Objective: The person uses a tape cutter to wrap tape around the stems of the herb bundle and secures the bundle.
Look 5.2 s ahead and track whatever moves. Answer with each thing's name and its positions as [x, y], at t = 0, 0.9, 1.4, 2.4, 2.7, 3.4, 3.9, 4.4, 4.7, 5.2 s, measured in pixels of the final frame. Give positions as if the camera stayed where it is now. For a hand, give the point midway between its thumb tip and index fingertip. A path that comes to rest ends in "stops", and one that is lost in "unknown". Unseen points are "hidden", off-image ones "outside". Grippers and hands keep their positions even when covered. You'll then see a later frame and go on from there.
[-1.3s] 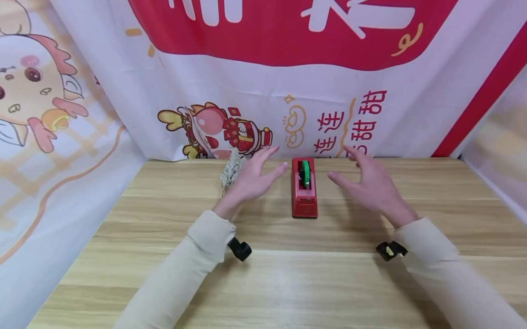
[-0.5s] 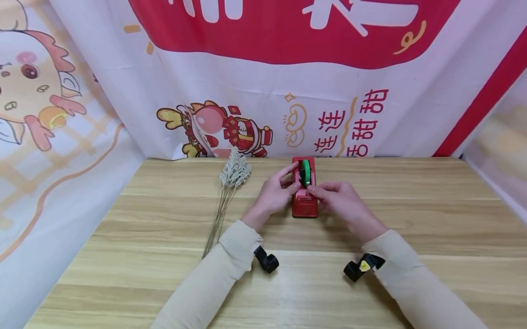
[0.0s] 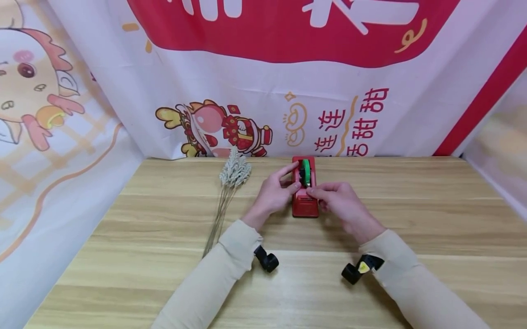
strip of clear tape: [307, 187] [308, 187] [308, 188] [309, 193] [309, 195] [311, 198] [309, 204] stops
right hand: [304, 190] [304, 190] [304, 192] [307, 199] [306, 201] [309, 208] [306, 215] [307, 215] [306, 218] [305, 221]

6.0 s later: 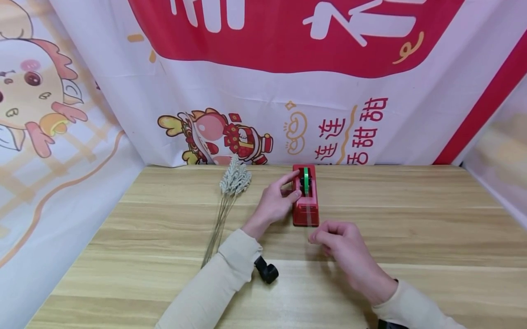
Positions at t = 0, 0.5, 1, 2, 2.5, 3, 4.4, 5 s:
strip of clear tape: [309, 218] [308, 218] [308, 218] [310, 219] [310, 218] [310, 218] [310, 218] [317, 204]
left hand: [296, 179] [296, 179] [296, 179] [296, 179] [271, 165] [223, 196] [206, 210] [202, 209]
right hand: [307, 237] [306, 237] [305, 236] [311, 239] [310, 237] [310, 235] [310, 235] [326, 203]

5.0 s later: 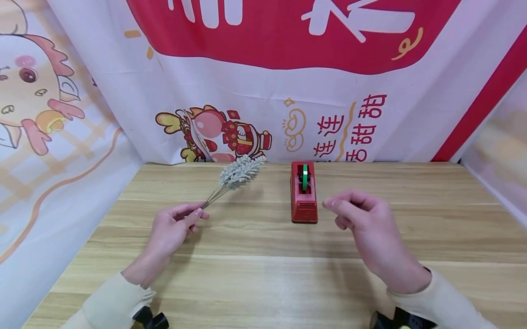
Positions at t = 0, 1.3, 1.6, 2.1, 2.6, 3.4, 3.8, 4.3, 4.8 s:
dried herb bundle: [222, 190] [318, 217] [325, 211] [324, 211] [337, 211] [336, 206] [337, 215] [336, 218] [331, 209]
strip of clear tape: [315, 201] [314, 170] [314, 177] [310, 194] [309, 202] [311, 217] [313, 209] [312, 211] [305, 207]
left hand: [201, 206] [275, 218] [287, 212] [292, 212] [299, 210] [299, 210] [304, 216] [304, 221] [298, 213]
right hand: [324, 200] [318, 146] [316, 157] [309, 181] [308, 205] [308, 230] [309, 214] [311, 212] [313, 212]

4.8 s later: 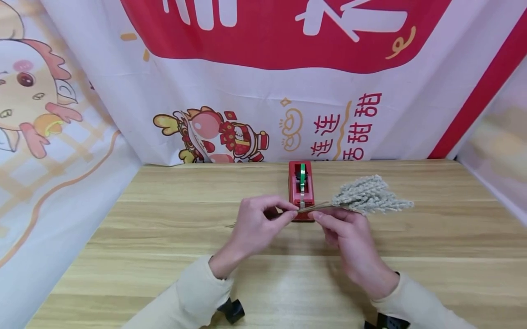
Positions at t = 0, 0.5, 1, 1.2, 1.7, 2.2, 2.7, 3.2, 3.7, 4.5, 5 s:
dried herb bundle: [324, 206] [327, 211] [326, 207] [326, 212] [321, 220] [323, 222] [320, 222] [318, 223] stops
strip of clear tape: [302, 206] [306, 207] [305, 206] [306, 208] [307, 212] [307, 213] stops
left hand: [295, 212] [298, 217] [295, 213] [296, 215] [299, 221] [298, 222] [297, 219] [294, 225] [295, 225] [295, 222] [292, 226]
right hand: [309, 210] [310, 217] [299, 228] [301, 232] [318, 212] [320, 223] [320, 223] [318, 226] stops

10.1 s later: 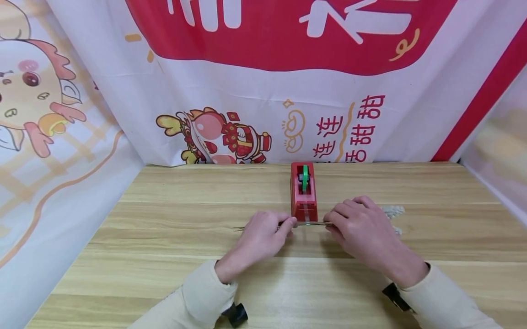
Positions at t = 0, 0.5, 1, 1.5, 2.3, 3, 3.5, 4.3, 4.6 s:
left hand: [290, 226] [291, 222] [292, 221] [292, 220] [289, 218] [289, 216] [292, 214] stops

